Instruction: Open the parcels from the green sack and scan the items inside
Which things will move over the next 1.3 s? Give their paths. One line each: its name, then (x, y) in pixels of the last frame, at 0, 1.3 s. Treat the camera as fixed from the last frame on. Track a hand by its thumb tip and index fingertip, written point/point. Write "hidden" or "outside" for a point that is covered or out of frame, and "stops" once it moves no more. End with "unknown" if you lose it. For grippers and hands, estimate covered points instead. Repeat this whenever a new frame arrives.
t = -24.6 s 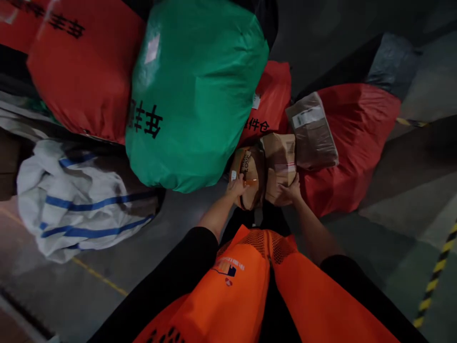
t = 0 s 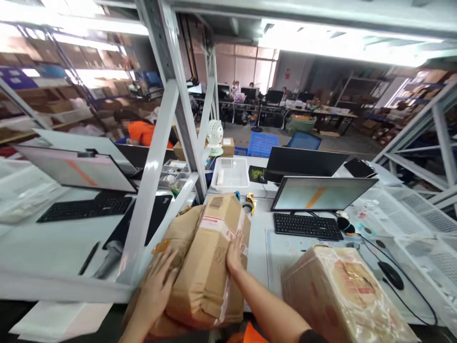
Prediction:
crumpled brown parcel with orange tape: (168, 262) (177, 265)
cardboard box with red-and-white tape: (213, 257) (248, 258)
left hand: (177, 267)/(181, 252) (242, 269)/(234, 248)
right hand: (232, 231)/(235, 225) (254, 237)/(259, 226)

